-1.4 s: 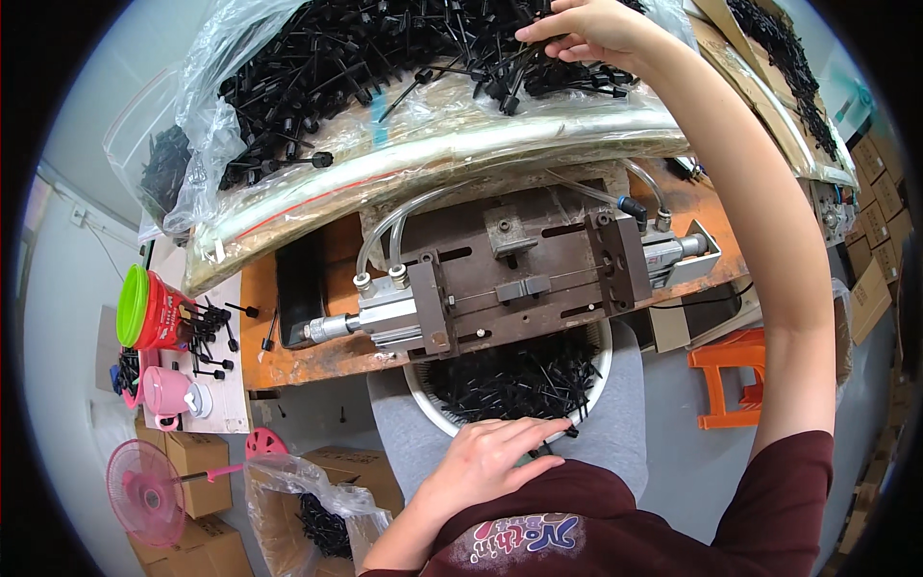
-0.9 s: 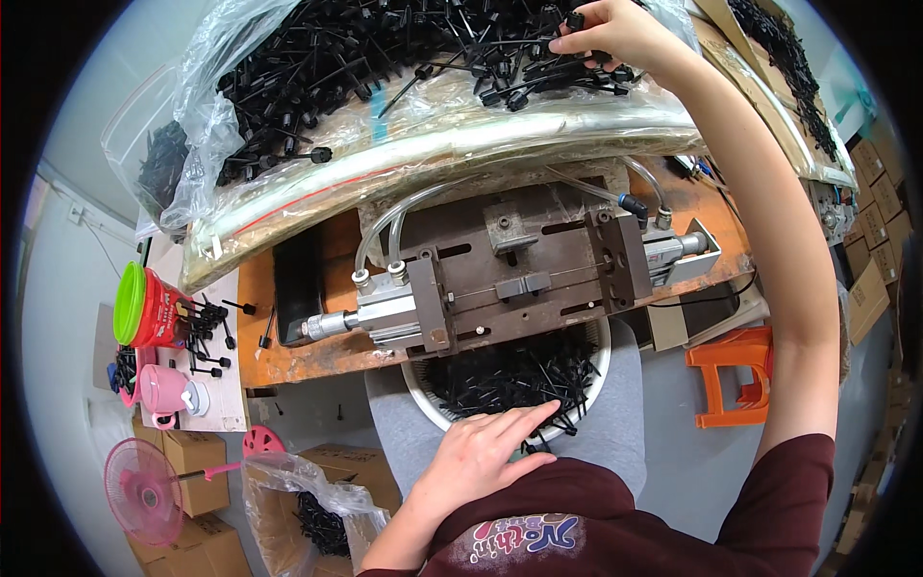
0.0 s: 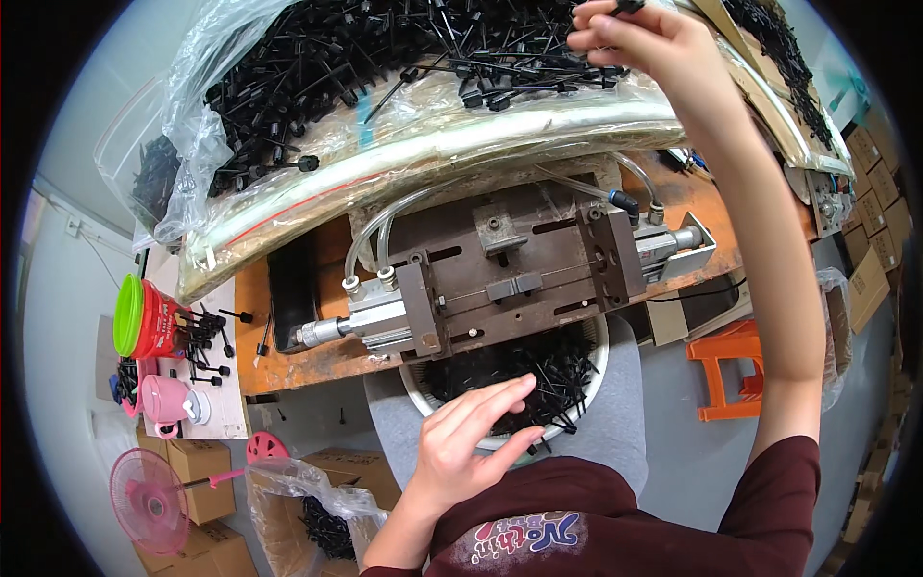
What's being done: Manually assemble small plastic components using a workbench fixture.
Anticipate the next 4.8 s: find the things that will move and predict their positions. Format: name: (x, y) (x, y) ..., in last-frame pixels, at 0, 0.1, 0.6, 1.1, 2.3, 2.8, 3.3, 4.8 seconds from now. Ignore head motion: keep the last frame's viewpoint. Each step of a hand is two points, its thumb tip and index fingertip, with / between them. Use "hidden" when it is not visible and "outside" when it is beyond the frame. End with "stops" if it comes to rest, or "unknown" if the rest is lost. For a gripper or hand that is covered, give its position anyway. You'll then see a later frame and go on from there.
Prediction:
black plastic applicator wand: (623, 7) (564, 89) (495, 297) (508, 276) (509, 273) hidden hidden hidden
bunch of black plastic wands: hidden hidden hidden (502, 82) (653, 162) (618, 279) (681, 256) (588, 386)
black plastic applicator wand: hidden hidden hidden hidden hidden (561, 336) (541, 329) hidden
left hand: (534, 430)/(528, 382) (523, 405)/(506, 355) (517, 368)/(495, 335) (530, 360)/(522, 338) (538, 353)/(527, 322) (536, 396)/(561, 374) (537, 403)/(542, 374) (557, 390)/(554, 353)
right hand: (595, 29)/(588, 22) (564, 112)/(537, 86) (534, 186)/(506, 146) (530, 90)/(517, 72) (596, 170)/(580, 169) (569, 313)/(561, 311) (647, 253)/(627, 246) (557, 367)/(546, 329)

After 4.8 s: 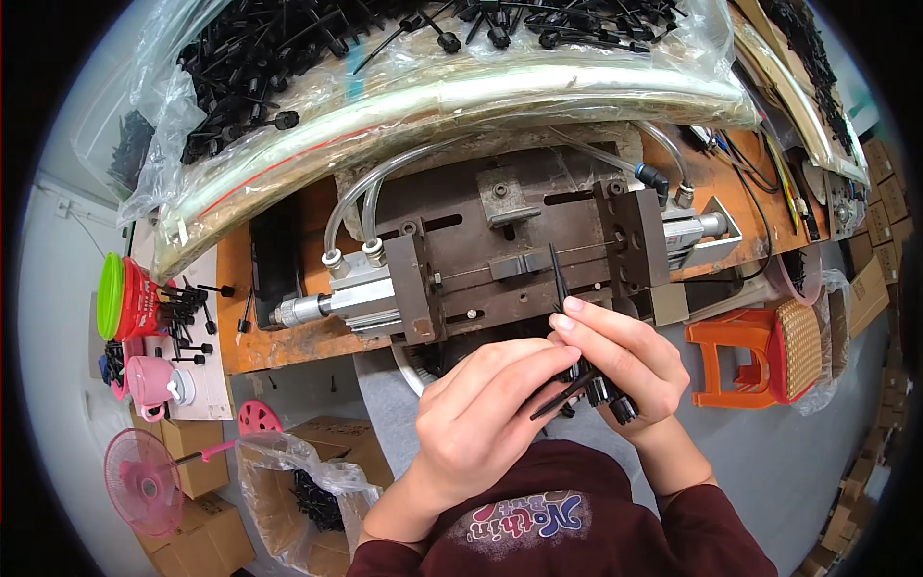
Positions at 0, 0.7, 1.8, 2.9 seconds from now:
bunch of black plastic wands: (603, 387) (644, 363) (640, 363) (659, 345)
black plastic applicator wand: (561, 288) (522, 260) (521, 249) hidden
black plastic applicator wand: hidden (612, 275) (598, 282) (526, 279)
left hand: (567, 386)/(569, 349) (531, 346)/(534, 322) (533, 342)/(533, 315) (540, 362)/(544, 324)
right hand: (569, 361)/(560, 319) (597, 320)/(605, 291) (594, 327)/(604, 307) (618, 307)/(618, 284)

